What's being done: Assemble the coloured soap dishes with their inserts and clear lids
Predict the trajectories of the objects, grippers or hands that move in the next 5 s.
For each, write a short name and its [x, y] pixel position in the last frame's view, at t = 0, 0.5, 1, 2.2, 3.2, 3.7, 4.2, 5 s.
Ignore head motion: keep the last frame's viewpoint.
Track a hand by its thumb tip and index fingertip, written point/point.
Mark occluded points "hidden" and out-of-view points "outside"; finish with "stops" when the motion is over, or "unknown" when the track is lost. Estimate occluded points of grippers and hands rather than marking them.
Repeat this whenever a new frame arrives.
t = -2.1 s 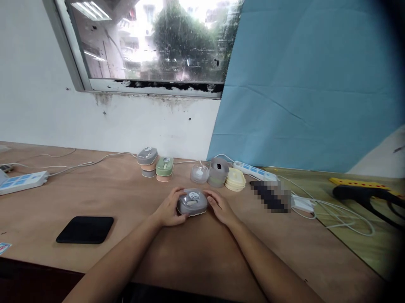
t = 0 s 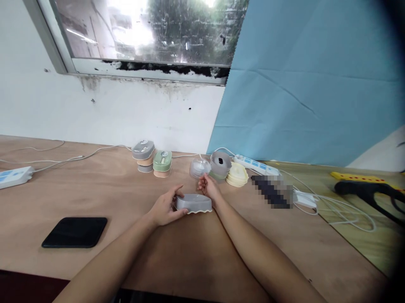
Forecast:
grey soap dish: [194, 204] [193, 203] [193, 202] [194, 202] [175, 186] [176, 176] [224, 152] [209, 163]
cream soap dish insert: [199, 211] [198, 211] [198, 210] [198, 210] [184, 210] stops
left hand: [186, 211]/[183, 185] [185, 210]/[182, 185] [186, 210]/[184, 191] [187, 210]/[185, 196] [158, 178]/[162, 182] [156, 177]/[162, 176] [180, 197]/[179, 194] [181, 197]/[179, 197]
right hand: [204, 171]/[200, 178] [206, 173]/[207, 166] [204, 173]/[205, 167] [204, 173]/[200, 169] [187, 193]/[188, 177] [186, 190]/[189, 186] [223, 166]/[226, 164] [217, 172]/[215, 164]

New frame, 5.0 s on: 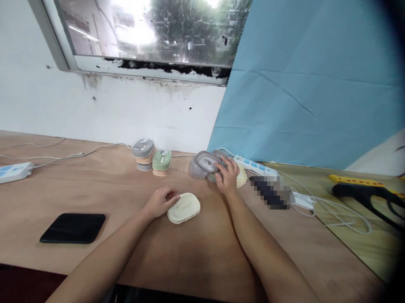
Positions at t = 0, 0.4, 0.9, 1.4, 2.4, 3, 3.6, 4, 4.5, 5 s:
grey soap dish: [209, 163] [210, 159] [223, 156] stops
right hand: [216, 172]/[215, 164] [214, 172]/[217, 167] [223, 165]/[227, 165] [214, 166]/[226, 158] [213, 166]/[224, 165] [223, 166]/[226, 165] [216, 167]/[227, 162] [216, 167]/[227, 160] [216, 167]/[225, 163] [221, 166]/[226, 165]

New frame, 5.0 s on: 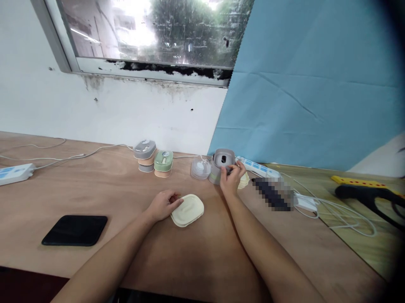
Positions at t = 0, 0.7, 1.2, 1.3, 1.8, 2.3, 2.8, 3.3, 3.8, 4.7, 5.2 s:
cream soap dish insert: [187, 210] [187, 211] [188, 211] [188, 210] [186, 202] [178, 182] [175, 184] [257, 135] [242, 168] stops
green soap dish: [163, 162] [163, 162] [163, 162] [163, 162] [163, 162] [163, 162] [163, 162] [163, 162] [166, 160] [165, 164] [168, 169]
clear plastic lid: [164, 157] [164, 157] [164, 157] [164, 157] [164, 157] [164, 157] [164, 157] [164, 157] [167, 155] [166, 159] [169, 163]
left hand: [182, 200]/[181, 199] [182, 200]/[181, 199] [182, 200]/[181, 199] [182, 199]/[180, 199] [185, 219]/[184, 198] [176, 198]/[168, 175] [176, 203]/[172, 178] [170, 182]/[162, 168] [169, 174]/[165, 160] [169, 173]/[160, 163] [167, 175]/[158, 165]
right hand: [223, 168]/[228, 167] [227, 168]/[230, 166] [227, 167]/[234, 160] [226, 168]/[234, 160] [208, 179]/[215, 170] [179, 204]/[178, 195] [180, 205]/[177, 203] [244, 157]/[242, 154] [247, 175]/[243, 175] [245, 159]/[247, 160] [178, 203]/[180, 202]

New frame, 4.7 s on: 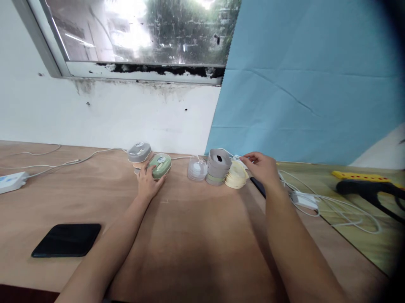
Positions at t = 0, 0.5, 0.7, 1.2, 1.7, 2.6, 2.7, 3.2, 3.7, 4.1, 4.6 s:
green soap dish: [159, 167] [162, 172] [175, 190] [180, 202] [177, 201] [181, 200] [180, 201] [172, 182] [169, 181] stops
clear plastic lid: [160, 162] [163, 166] [177, 181] [178, 188] [175, 187] [197, 164] stops
cream soap dish insert: hidden hidden hidden [179, 215] [174, 213] [178, 211] [179, 212] [174, 188] [171, 179] [204, 154] [245, 159]
left hand: [164, 176]/[155, 166] [161, 178]/[151, 169] [174, 193]/[168, 179] [164, 181]/[167, 180] [160, 178]/[156, 169] [174, 189]/[174, 184] [177, 195]/[176, 186] [170, 187]/[168, 177] [172, 184]/[174, 179] [166, 180]/[172, 182] [168, 181]/[174, 181]
right hand: [241, 158]/[243, 159] [173, 207]/[176, 205] [196, 190]/[196, 194] [188, 197]/[187, 183] [183, 202]/[182, 191] [196, 177]/[198, 167] [196, 177]/[198, 168] [191, 186]/[192, 176] [180, 198]/[179, 197] [216, 172]/[213, 171] [253, 159]/[252, 161]

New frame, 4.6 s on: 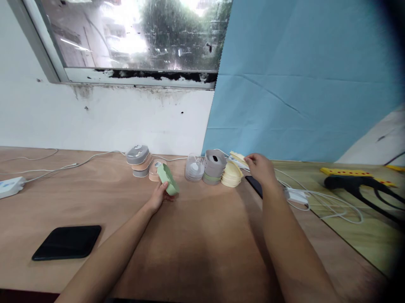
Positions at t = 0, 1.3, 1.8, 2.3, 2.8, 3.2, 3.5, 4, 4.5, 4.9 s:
green soap dish: [167, 179] hidden [219, 152] [215, 154] stops
cream soap dish insert: [239, 158] [235, 168] stops
peach soap dish: [155, 171] [155, 171] [155, 171] [155, 171] [155, 171] [159, 168] [158, 170] [161, 174] [174, 188] [171, 186]
clear plastic lid: [158, 163] [158, 163] [158, 163] [158, 163] [158, 163] [159, 164] [159, 165] [161, 170] [174, 183] [171, 181]
right hand: [247, 158]/[246, 160] [182, 189]/[177, 190] [225, 158]/[220, 154] [220, 160]/[216, 156] [220, 161]/[216, 157] [208, 169]/[205, 167] [175, 204]/[172, 205] [181, 197]/[178, 198] [184, 191]/[179, 184] [179, 199]/[177, 184]

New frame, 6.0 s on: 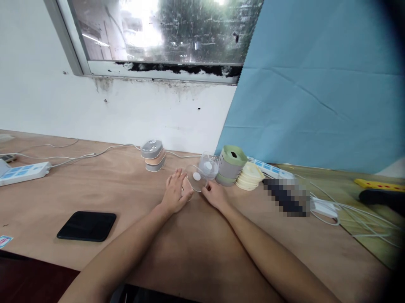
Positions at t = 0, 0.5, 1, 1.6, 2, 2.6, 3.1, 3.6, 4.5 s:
peach soap dish: [184, 189] [184, 192] [184, 192] [182, 191] [186, 178] [187, 178] [192, 172] [243, 141] [244, 143]
clear plastic lid: [196, 178] [200, 172] [208, 164] stops
cream soap dish insert: hidden [186, 202] [187, 203] [182, 203] [184, 183] [181, 180] stops
left hand: [192, 190]/[187, 174] [185, 182]/[178, 169] [186, 183]/[178, 170] [174, 174]/[169, 168] [181, 179]/[171, 167] [189, 187]/[182, 173] [189, 188]/[182, 172] [189, 187]/[180, 171] [189, 188]/[179, 169]
right hand: [204, 187]/[206, 191] [212, 177]/[209, 182] [214, 172]/[205, 174] [184, 206]/[186, 182] [198, 185]/[194, 182] [195, 190]/[191, 184] [201, 184]/[203, 183] [256, 151]/[249, 156] [258, 151]/[250, 155]

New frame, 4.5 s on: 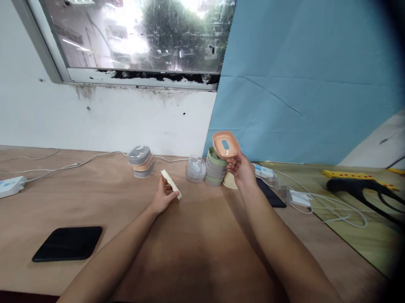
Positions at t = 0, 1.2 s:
peach soap dish: [226, 145] [217, 153]
right hand: [238, 151]/[232, 156] [183, 195]/[181, 194]

